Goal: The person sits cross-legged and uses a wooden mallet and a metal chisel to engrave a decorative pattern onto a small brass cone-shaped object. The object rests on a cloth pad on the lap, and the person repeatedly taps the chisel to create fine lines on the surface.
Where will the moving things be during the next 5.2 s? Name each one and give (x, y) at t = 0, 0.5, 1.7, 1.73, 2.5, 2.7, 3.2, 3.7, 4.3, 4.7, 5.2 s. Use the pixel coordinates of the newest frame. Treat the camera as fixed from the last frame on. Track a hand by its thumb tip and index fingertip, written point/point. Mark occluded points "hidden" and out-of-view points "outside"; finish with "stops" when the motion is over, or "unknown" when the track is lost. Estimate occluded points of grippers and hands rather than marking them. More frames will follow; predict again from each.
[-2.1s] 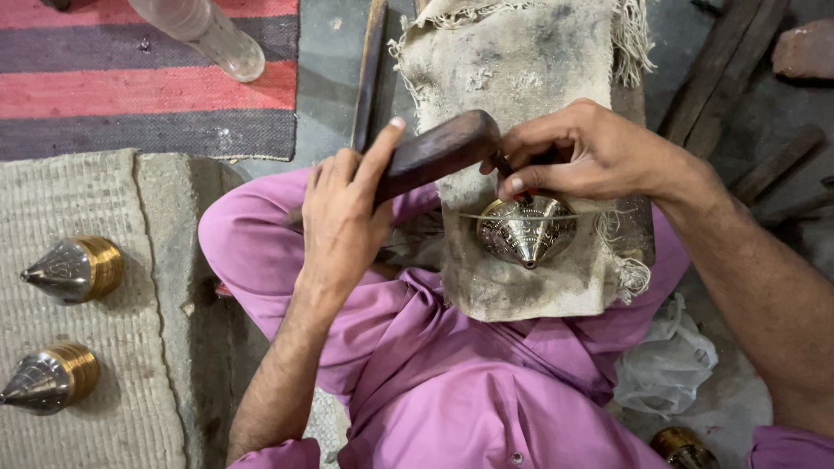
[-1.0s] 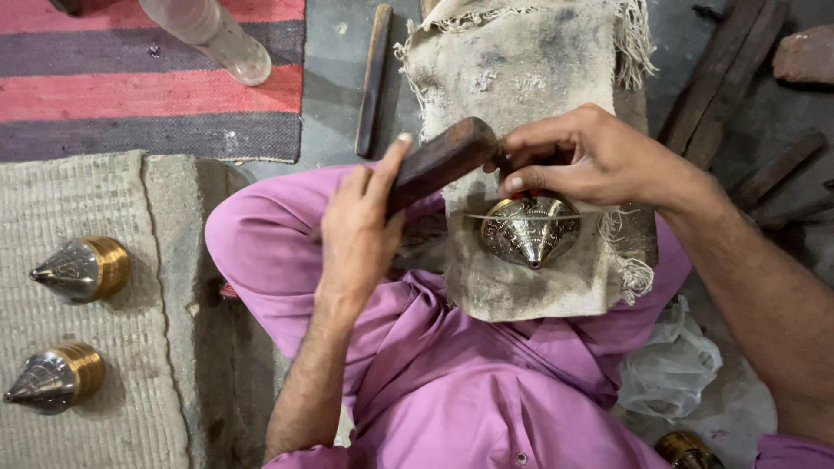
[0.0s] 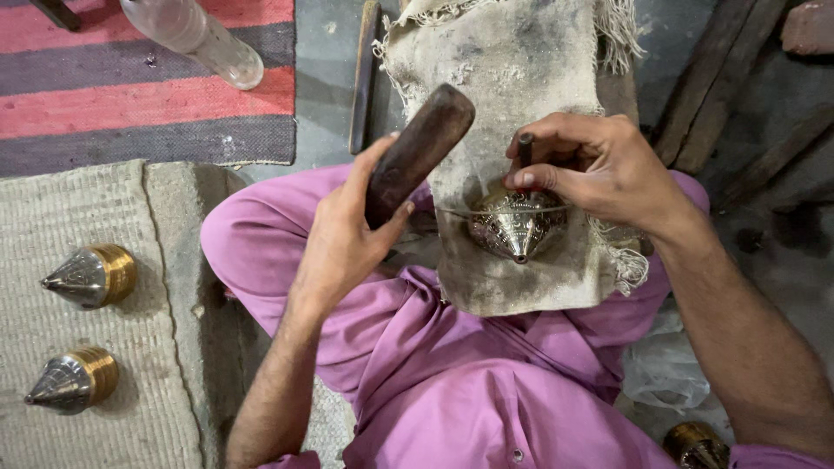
dark wooden mallet: (405, 167) (416, 155) (410, 143) (410, 141) (415, 128) (407, 131) (383, 157) (404, 200) (381, 230) (381, 230) (397, 220)
dark metal chisel: (525, 159) (514, 158) (508, 158) (508, 158) (510, 150) (509, 152) (523, 141) (574, 125) (633, 55) (601, 92) (523, 132)
engraved brass cone: (517, 224) (517, 224) (517, 224) (517, 224) (517, 224) (517, 224) (517, 224) (517, 224) (541, 189) (535, 205) (531, 220)
left hand: (409, 211)/(387, 136) (389, 189)/(396, 103) (387, 167)/(407, 86) (390, 167)/(407, 85) (401, 177)/(400, 87) (403, 181)/(385, 91) (356, 194)/(369, 113) (420, 224)/(387, 155) (561, 204)/(545, 131) (562, 232)/(506, 148) (408, 253)/(378, 222)
right hand: (527, 177)/(516, 153) (513, 175)/(504, 141) (504, 181)/(504, 161) (505, 181)/(504, 159) (513, 167)/(498, 140) (510, 166)/(493, 141) (524, 150)/(516, 131) (546, 135)/(565, 113) (612, 54)/(610, 68) (585, 105)/(586, 80) (533, 151)/(510, 129)

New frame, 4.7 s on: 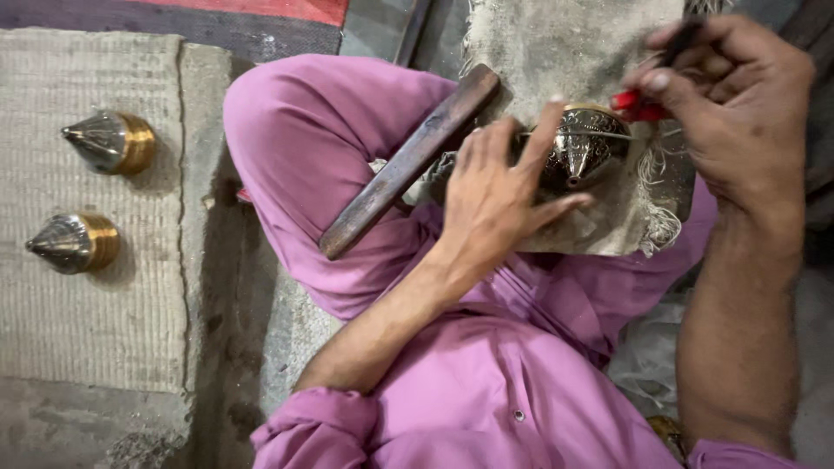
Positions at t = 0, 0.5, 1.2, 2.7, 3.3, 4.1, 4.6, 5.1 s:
dark wooden mallet: (409, 160) (425, 156) (435, 116) (447, 77) (455, 85) (457, 85) (441, 83) (437, 97)
dark metal chisel: (669, 59) (575, 89) (554, 104) (560, 104) (563, 104) (565, 102) (563, 96) (544, 102)
left hand: (586, 205)/(554, 101) (426, 197)/(403, 160) (437, 165)/(412, 109) (419, 128)/(421, 41) (419, 128)/(431, 43) (412, 127)/(437, 38) (443, 131)/(420, 47) (406, 136)/(407, 54)
right hand: (647, 70)/(656, 43) (580, 111)/(562, 83) (564, 123)/(546, 93) (567, 131)/(553, 108) (573, 130)/(553, 106) (569, 121)/(552, 101) (566, 114)/(556, 92) (552, 127)/(536, 104)

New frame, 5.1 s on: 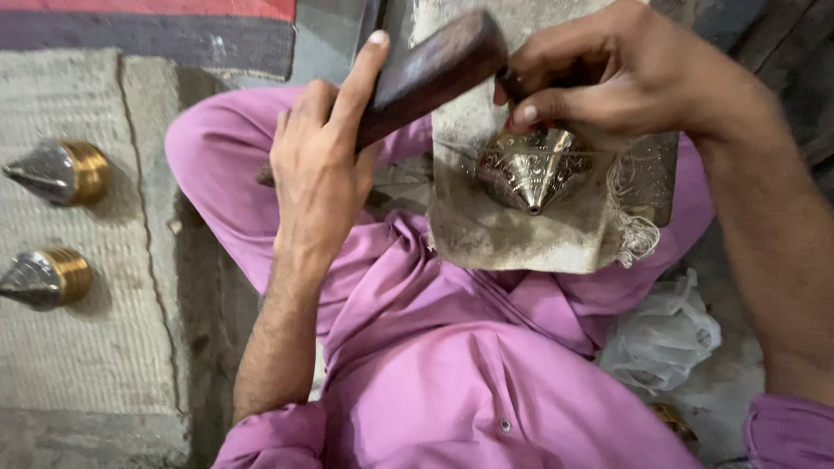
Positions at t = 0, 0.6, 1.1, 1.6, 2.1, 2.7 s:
dark wooden mallet: (399, 95) (360, 164) (399, 248) hidden hidden hidden
dark metal chisel: (515, 91) (634, 48) (663, 90) (592, 204) (611, 192) (689, 197)
engraved brass cone: (536, 168) (536, 168) (536, 168) (531, 164) (520, 155) (530, 164)
thin beige cord: (536, 152) (536, 152) (536, 152) (585, 147) (567, 141) (575, 163)
left hand: (376, 135)/(362, 49) (374, 215)/(346, 151) (436, 241)/(418, 166) (505, 205)/(540, 119) (522, 190)/(478, 100) (522, 222)/(489, 132)
right hand: (526, 118)/(507, 94) (587, 83)/(590, 69) (621, 70)/(620, 81) (565, 178)/(571, 152) (582, 161)/(596, 130) (658, 181)/(685, 163)

